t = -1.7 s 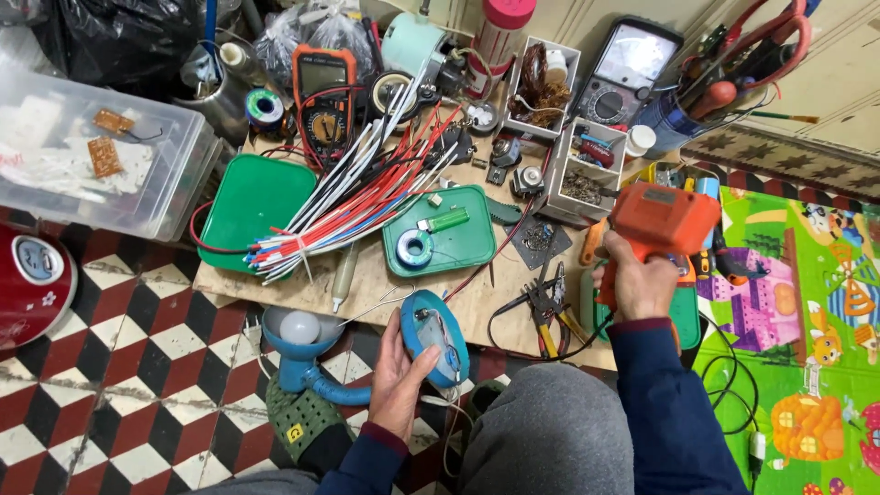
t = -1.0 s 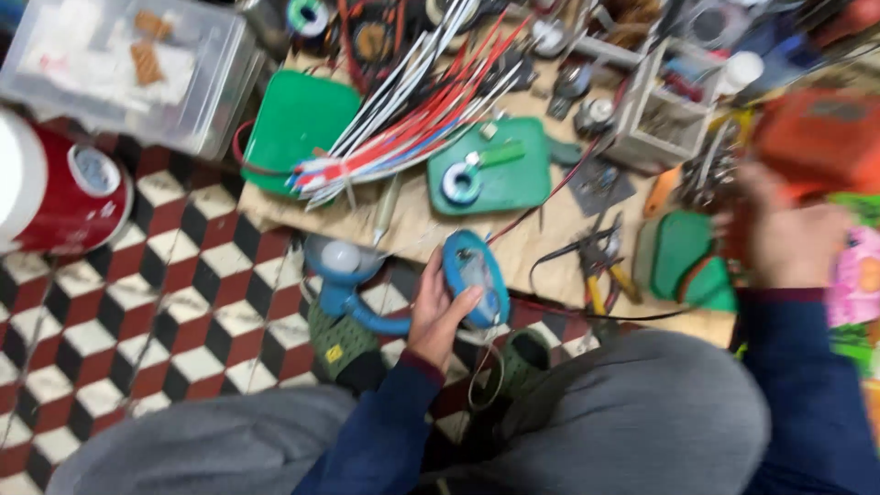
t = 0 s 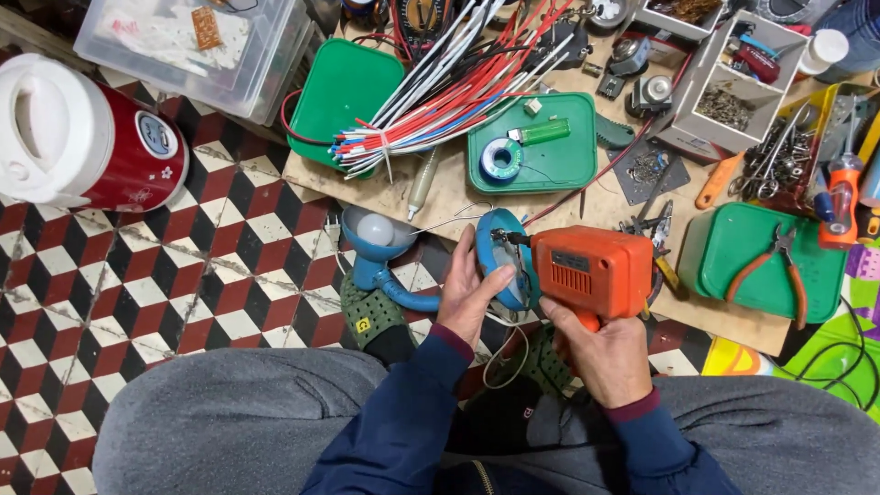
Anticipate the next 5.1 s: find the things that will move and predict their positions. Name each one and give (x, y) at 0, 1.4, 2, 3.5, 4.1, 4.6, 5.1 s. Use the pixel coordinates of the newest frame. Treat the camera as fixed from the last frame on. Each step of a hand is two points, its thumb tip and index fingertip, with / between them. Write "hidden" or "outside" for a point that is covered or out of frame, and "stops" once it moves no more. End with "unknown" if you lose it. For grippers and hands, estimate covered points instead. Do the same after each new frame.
orange soldering gun: (591, 272) (577, 268) stops
right hand: (552, 308)/(556, 304) (539, 301)/(548, 314) stops

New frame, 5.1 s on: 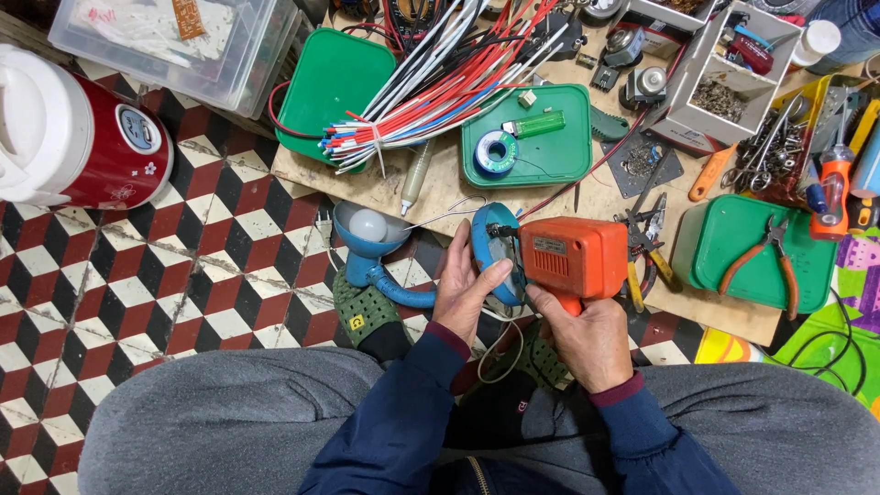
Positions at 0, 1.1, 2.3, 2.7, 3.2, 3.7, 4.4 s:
orange soldering gun: (572, 260) (607, 258) (675, 255) (673, 253) (677, 254) (723, 263) (707, 278)
blue gooseneck desk lamp: (496, 253) (501, 253) (505, 246) (509, 242) (514, 243) (509, 249) (498, 266)
left hand: (510, 266)/(464, 222) (510, 264)/(464, 221) (503, 264)/(468, 216) (507, 261)/(472, 211) (507, 262)/(475, 211) (506, 261)/(469, 214) (498, 281)/(457, 227)
right hand: (535, 291)/(543, 310) (557, 279)/(559, 294) (624, 261)/(617, 262) (620, 263)/(616, 265) (623, 264)/(619, 263) (685, 259)/(652, 285) (717, 299)/(760, 310)

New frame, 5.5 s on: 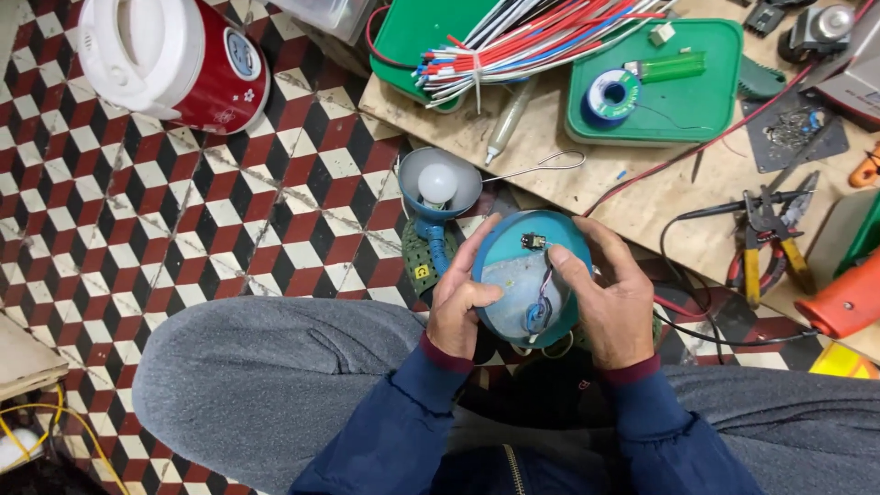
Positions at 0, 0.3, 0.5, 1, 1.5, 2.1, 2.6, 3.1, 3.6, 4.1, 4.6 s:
blue gooseneck desk lamp: (531, 279) (531, 280) (532, 281) (540, 277) (540, 260) (533, 250) (586, 243) (598, 232) (604, 224) (604, 238) (607, 244)
left hand: (495, 299)/(496, 213) (499, 300)/(499, 212) (500, 300)/(498, 215) (512, 289)/(505, 215) (514, 251)/(507, 197) (501, 231)/(498, 189) (551, 241)/(552, 199) (572, 237)/(564, 188) (585, 242)/(582, 186) (584, 249)/(580, 197) (587, 246)/(579, 195)
right hand: (550, 252)/(577, 221) (545, 253)/(576, 220) (544, 252)/(575, 219) (546, 248)/(581, 215) (544, 230)/(578, 204) (559, 215)/(580, 193) (782, 154)/(777, 137) outside outside outside outside

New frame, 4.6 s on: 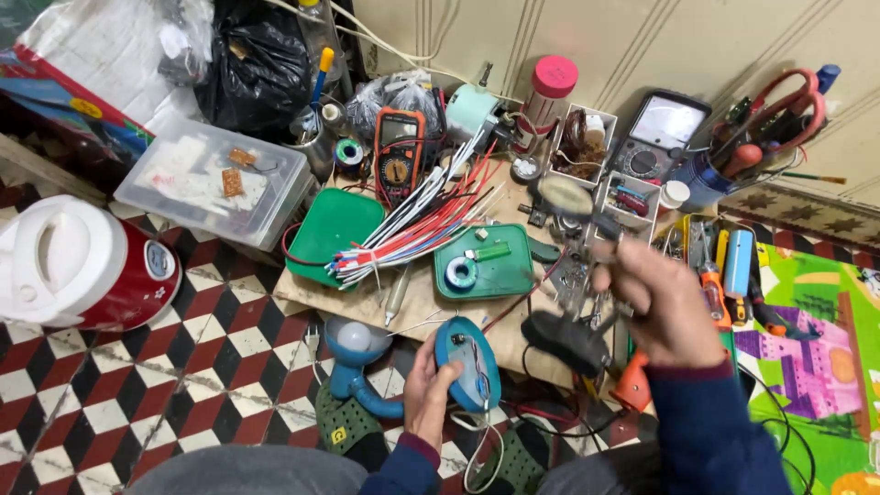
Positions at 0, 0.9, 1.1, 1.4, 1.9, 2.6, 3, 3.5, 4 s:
blue gooseneck desk lamp: (467, 364) (449, 369) (443, 367) (432, 378) (446, 378) stops
magnifying glass on a clip stand: (565, 197) (513, 286) (549, 286) (452, 349) (433, 363) stops
left hand: (453, 368)/(441, 332) (431, 367)/(414, 336) (422, 369)/(407, 335) (418, 376)/(413, 337) (415, 366)/(412, 339) (419, 379)/(412, 337) (416, 368)/(410, 337) stops
right hand: (630, 249)/(595, 247) (523, 335)/(525, 340) (542, 345)/(538, 350) (487, 408)/(482, 384) (474, 411)/(470, 387) (481, 399)/(476, 378) stops

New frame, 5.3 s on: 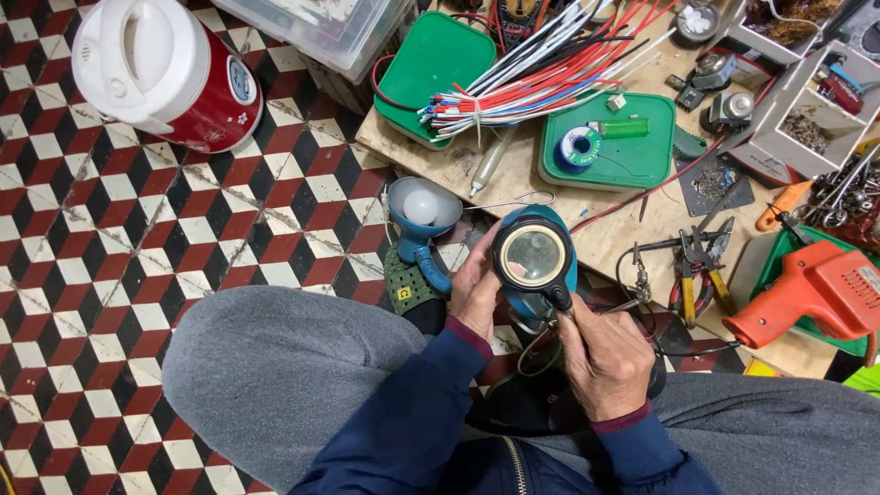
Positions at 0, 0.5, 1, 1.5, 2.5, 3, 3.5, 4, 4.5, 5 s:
blue gooseneck desk lamp: (533, 275) (535, 273) (538, 270) (534, 267) (552, 264) (558, 261) stops
magnifying glass on a clip stand: (532, 254) (532, 254) (532, 255) (629, 224) (613, 233) (613, 242) (620, 241) (610, 238) (602, 233) (559, 237)
left hand: (510, 260)/(504, 223) (512, 265)/(503, 223) (514, 269)/(503, 225) (514, 279)/(507, 226) (544, 271)/(528, 225) (545, 265)/(532, 221) (548, 266)/(531, 222) (547, 265)/(530, 221) (542, 258)/(531, 222) (536, 258)/(529, 228)
right hand: (566, 315)/(567, 291) (566, 314)/(566, 290) (564, 315)/(566, 289) (620, 302)/(631, 280) (608, 305)/(620, 294) (606, 312)/(611, 303) (618, 310)/(610, 299) (610, 307)/(604, 297) (603, 300)/(593, 291) (575, 302)/(579, 283)

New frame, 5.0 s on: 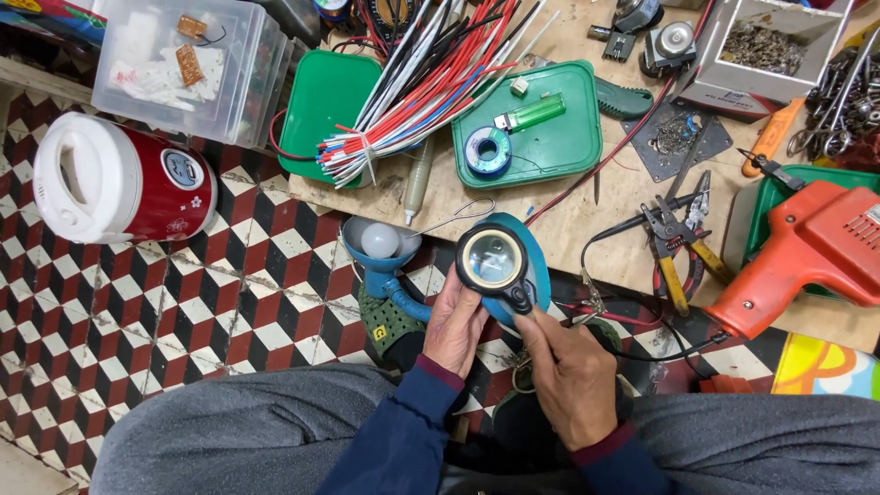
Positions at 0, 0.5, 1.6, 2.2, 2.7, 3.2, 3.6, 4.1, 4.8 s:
blue gooseneck desk lamp: (512, 275) (515, 274) (458, 329) (449, 338) (447, 341) (439, 352) stops
magnifying glass on a clip stand: (492, 258) (495, 259) (519, 276) (548, 257) (541, 265) (460, 323) (453, 328) stops
left hand: (479, 285)/(477, 245) (478, 287)/(478, 248) (449, 377)/(439, 312) (429, 388)/(426, 319) (428, 386)/(426, 319) (427, 387)/(424, 319) (419, 393)/(418, 321) stops
right hand: (524, 326)/(526, 303) (527, 324)/(536, 305) (545, 354)/(548, 329) (562, 340)/(569, 317) (559, 346)/(563, 322) (505, 375)/(497, 352) (502, 376)/(495, 357) stops

